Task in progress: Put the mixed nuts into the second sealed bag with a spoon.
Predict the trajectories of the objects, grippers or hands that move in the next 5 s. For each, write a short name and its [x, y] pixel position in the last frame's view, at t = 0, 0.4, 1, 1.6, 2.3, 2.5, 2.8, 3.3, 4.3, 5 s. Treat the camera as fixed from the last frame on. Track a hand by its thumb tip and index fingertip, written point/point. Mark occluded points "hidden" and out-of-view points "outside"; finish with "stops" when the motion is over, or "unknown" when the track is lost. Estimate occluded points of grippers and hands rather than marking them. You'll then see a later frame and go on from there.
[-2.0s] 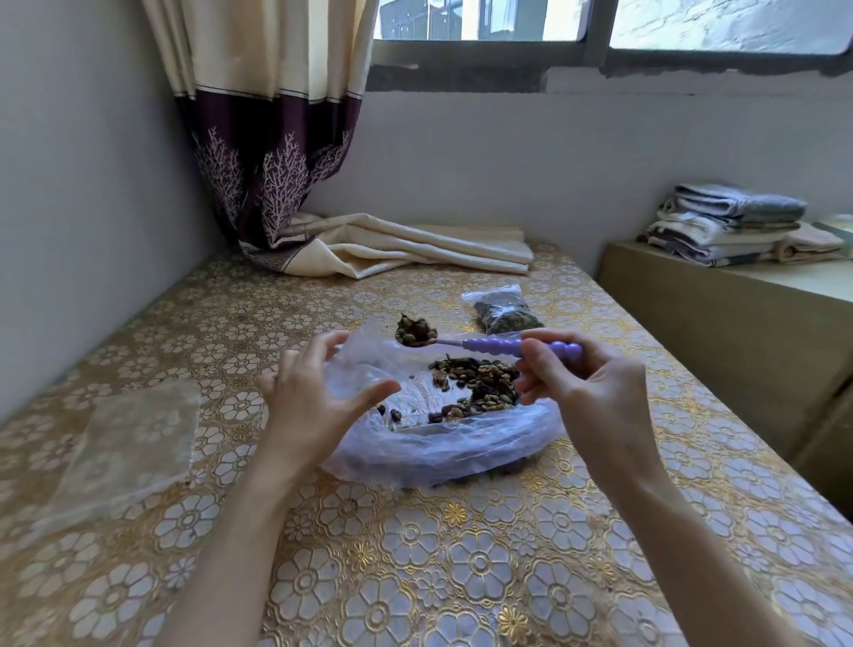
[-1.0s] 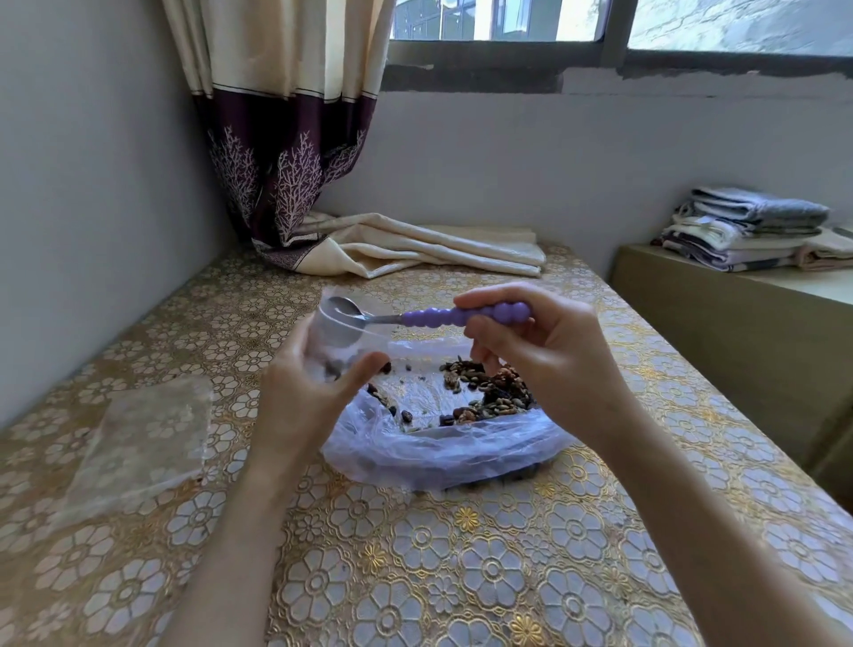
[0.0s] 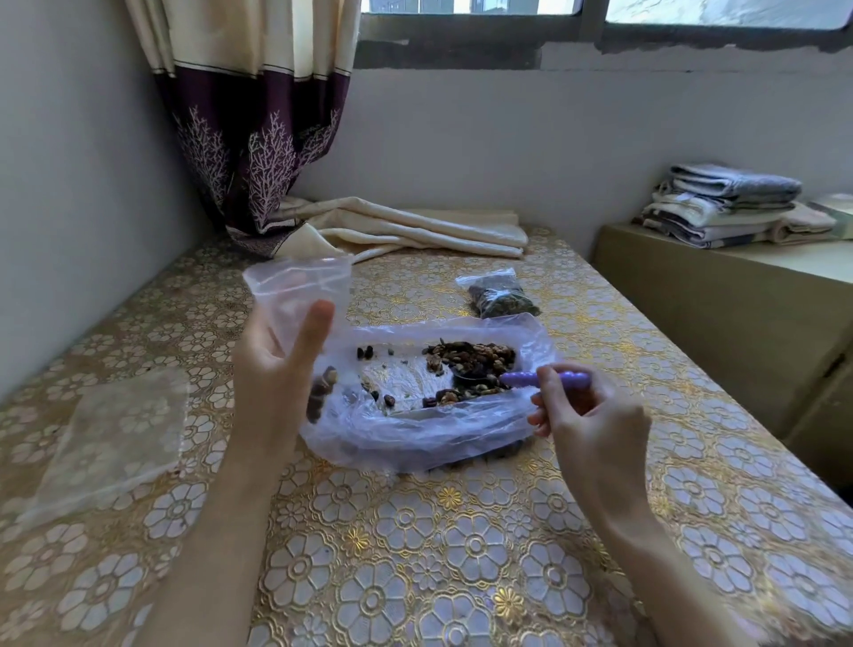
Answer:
metal spoon with purple handle: [520, 380] [518, 375] [486, 325] [451, 315] [541, 381] [531, 375] [524, 374] [523, 352] [487, 315] [508, 365]
clear zip bag: [301, 334] [343, 354] [361, 363] [342, 353] [341, 352] [343, 351] [349, 355] [359, 362] [355, 357] [352, 357]
left hand: [326, 311]/[320, 297] [396, 353]/[353, 297] [409, 373]/[352, 303] [391, 350]/[353, 314] [384, 344]/[347, 315] [387, 345]/[349, 314] [397, 355]/[351, 308] [409, 366]/[358, 305] [398, 356]/[340, 301] [397, 356]/[344, 301]
right hand: [538, 365]/[533, 372] [546, 368]/[544, 367] [532, 320]/[523, 314] [501, 311]/[490, 302] [578, 361]/[565, 380] [558, 363]/[550, 367] [547, 365]/[545, 360] [556, 348]/[549, 342] [545, 312]/[529, 307] [537, 351]/[515, 376]

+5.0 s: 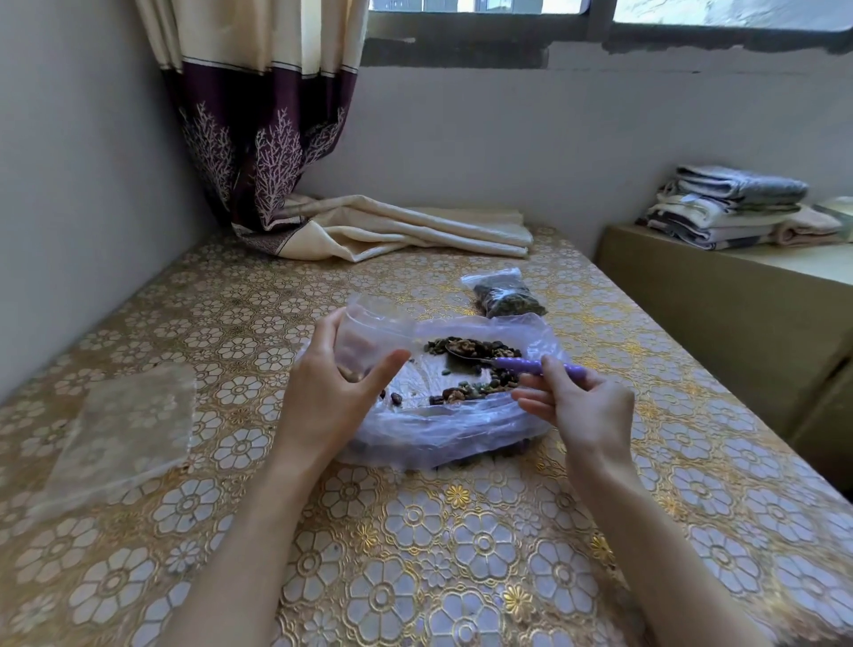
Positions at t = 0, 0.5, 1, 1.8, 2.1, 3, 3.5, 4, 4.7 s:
metal spoon with purple handle: [517, 364] [512, 364] [499, 321] [518, 313] [534, 335] [517, 359] [518, 306] [436, 285] [505, 312]
clear zip bag: [361, 355] [365, 356] [372, 356] [368, 357] [370, 358] [373, 360] [375, 364] [364, 360] [307, 345]
left hand: [407, 354]/[353, 298] [408, 357]/[353, 300] [414, 363]/[364, 301] [415, 361]/[357, 304] [418, 364]/[364, 306] [420, 367]/[365, 305] [424, 373]/[370, 309] [420, 361]/[374, 308] [333, 313]/[307, 286]
right hand: [546, 351]/[524, 375] [536, 364]/[536, 356] [543, 325]/[534, 318] [577, 310]/[568, 305] [578, 307]/[569, 310] [544, 319]/[538, 345] [570, 269]/[555, 290] [476, 231]/[466, 257] [547, 277]/[535, 290]

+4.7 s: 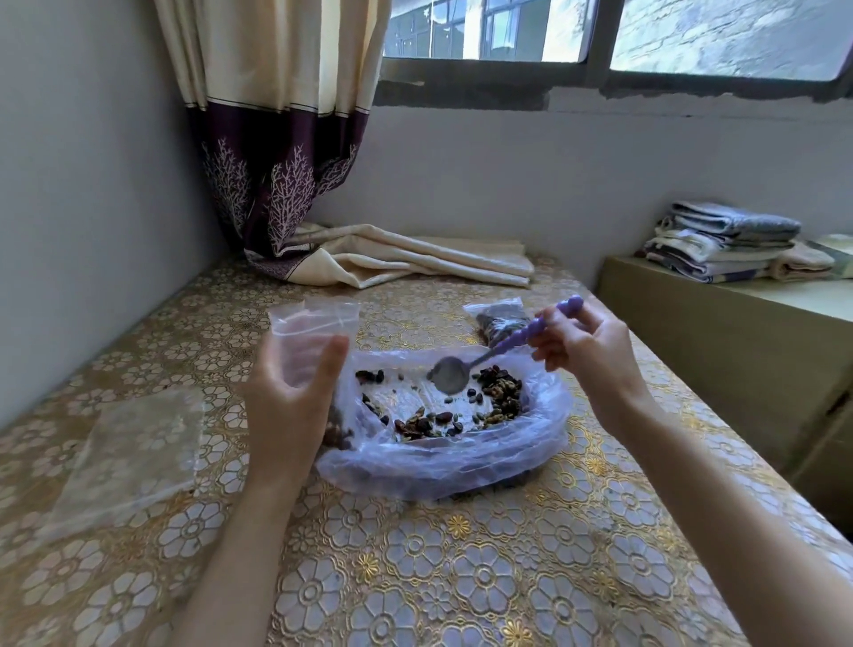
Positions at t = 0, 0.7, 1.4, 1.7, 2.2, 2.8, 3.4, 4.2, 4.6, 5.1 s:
metal spoon with purple handle: [507, 344] [520, 349] [519, 373] [518, 361] [513, 307] [421, 289] [503, 312] [488, 401] [493, 390] [517, 314]
clear zip bag: [317, 374] [334, 381] [344, 379] [352, 379] [365, 385] [357, 383] [346, 383] [350, 383] [353, 384] [365, 387]
left hand: [343, 344]/[318, 316] [358, 352]/[339, 316] [377, 359]/[352, 329] [392, 371]/[351, 313] [410, 385]/[358, 320] [405, 380]/[361, 323] [387, 362]/[348, 322] [394, 365]/[352, 333] [398, 368]/[359, 322] [409, 385]/[364, 323]
right hand: [547, 311]/[535, 323] [537, 302]/[533, 311] [524, 334]/[525, 352] [536, 321]/[532, 338] [551, 262]/[544, 280] [450, 223]/[446, 254] [546, 270]/[535, 289] [520, 353]/[513, 379] [532, 351]/[522, 372] [572, 278]/[554, 299]

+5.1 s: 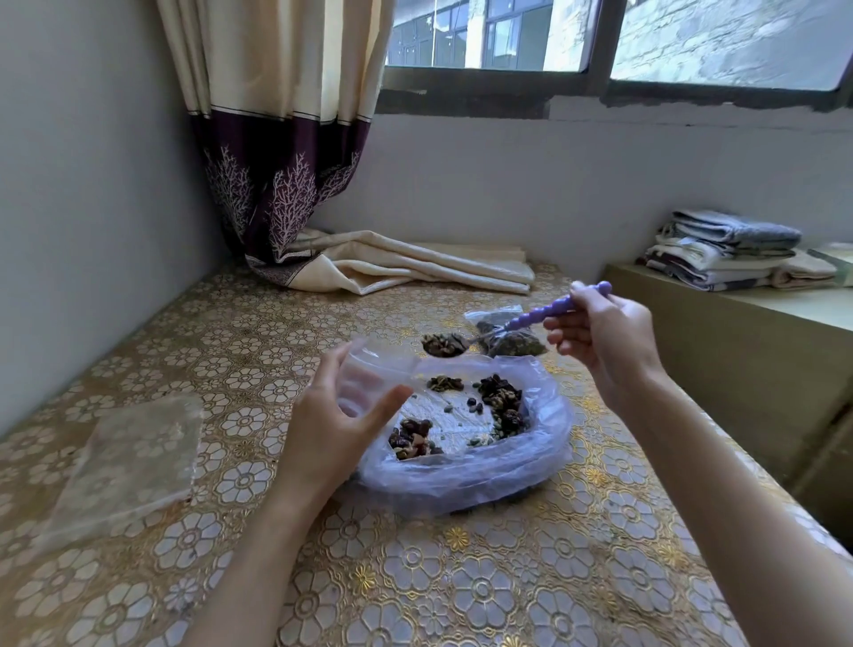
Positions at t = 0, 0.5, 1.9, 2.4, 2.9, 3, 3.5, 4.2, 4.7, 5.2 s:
metal spoon with purple handle: [517, 323] [436, 320] [484, 382] [482, 392] [454, 406] [447, 409] [486, 387] [478, 342] [472, 348] [546, 399]
clear zip bag: [364, 396] [357, 394] [328, 395] [333, 395] [339, 397] [339, 396] [350, 398] [371, 405] [370, 401] [367, 408]
left hand: [408, 396]/[363, 331] [405, 394]/[365, 341] [349, 352]/[325, 326] [356, 351]/[336, 324] [366, 356]/[345, 329] [364, 355]/[344, 331] [387, 371]/[357, 335] [420, 399]/[374, 346] [418, 393]/[363, 338] [418, 397]/[357, 337]
right hand: [571, 287]/[554, 308] [484, 260]/[470, 291] [525, 346]/[514, 364] [517, 345]/[507, 369] [491, 366]/[480, 389] [478, 373]/[467, 396] [536, 354]/[520, 376] [532, 309]/[511, 329] [529, 321]/[508, 336] [601, 363]/[579, 390]

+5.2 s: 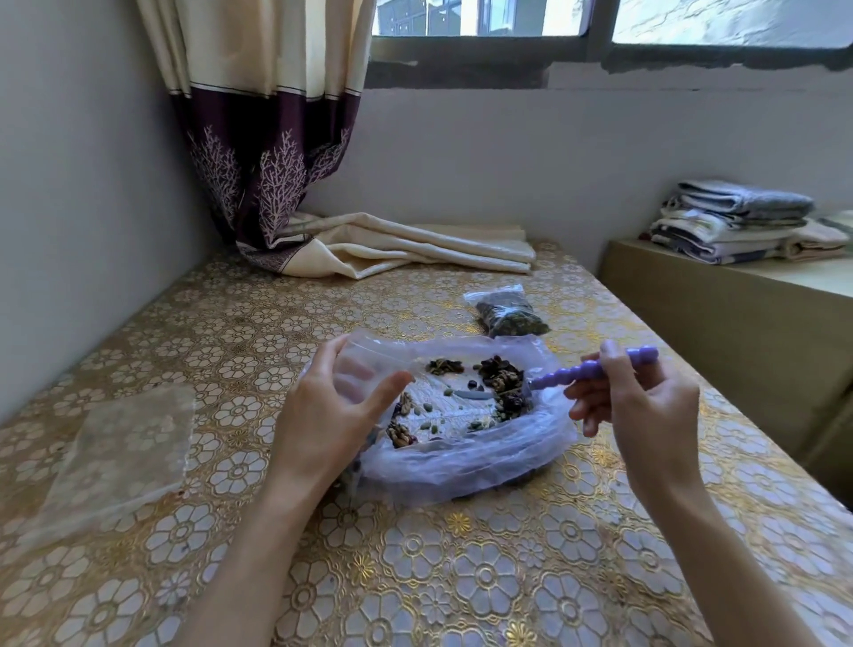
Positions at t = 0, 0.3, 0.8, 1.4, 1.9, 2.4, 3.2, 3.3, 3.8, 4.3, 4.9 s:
metal spoon with purple handle: [549, 379] [575, 412] [559, 395] [554, 390] [519, 337] [459, 348] [548, 392] [550, 389] [550, 383] [543, 379] [470, 349]
right hand: [607, 339]/[584, 369] [628, 376]/[607, 406] [597, 377]/[582, 387] [598, 380]/[581, 383] [573, 321]/[548, 328] [496, 343]/[480, 336] [593, 370]/[576, 391] [596, 371]/[578, 389] [581, 372]/[577, 372] [581, 372]/[569, 372] [523, 336]/[503, 331]

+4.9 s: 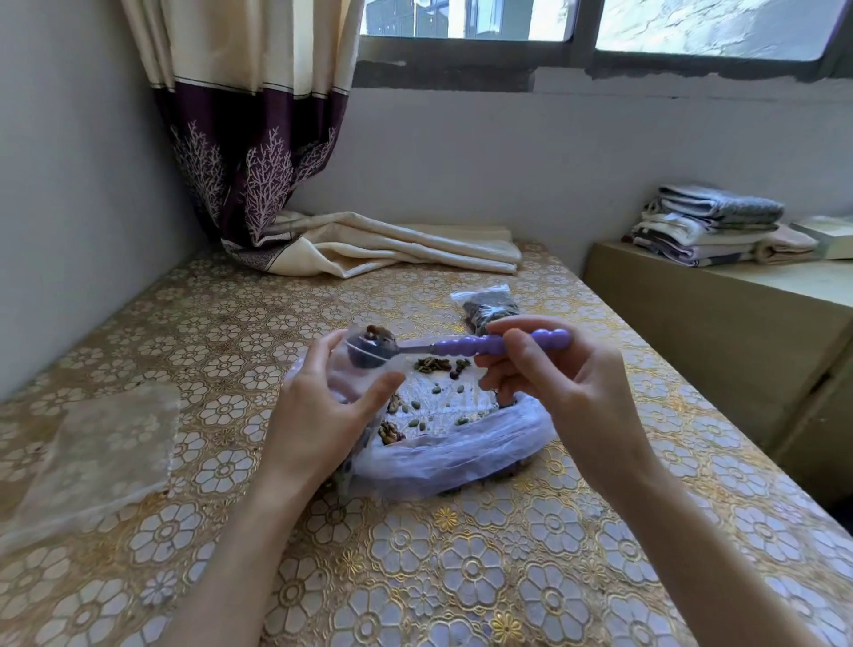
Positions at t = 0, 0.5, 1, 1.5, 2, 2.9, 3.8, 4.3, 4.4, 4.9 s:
metal spoon with purple handle: [457, 345] [462, 341] [527, 338] [520, 336] [516, 339] [516, 366] [427, 278] [376, 276] [413, 268] [524, 342]
clear zip bag: [353, 388] [351, 388] [354, 390] [353, 387] [355, 387] [354, 384] [304, 375] [300, 380] [306, 379] [312, 385]
left hand: [402, 380]/[347, 319] [398, 378]/[338, 316] [402, 379]/[345, 320] [401, 378]/[341, 317] [401, 377]/[342, 315] [403, 369]/[347, 317] [352, 366]/[314, 296] [351, 399]/[282, 317] [354, 418]/[286, 335] [342, 437]/[294, 345]
right hand: [508, 332]/[488, 329] [520, 341]/[492, 329] [567, 303]/[550, 313] [542, 277]/[529, 294] [519, 278]/[505, 289] [534, 313]/[525, 342] [473, 220]/[456, 250] [412, 219]/[401, 258] [458, 218]/[439, 253] [557, 291]/[541, 318]

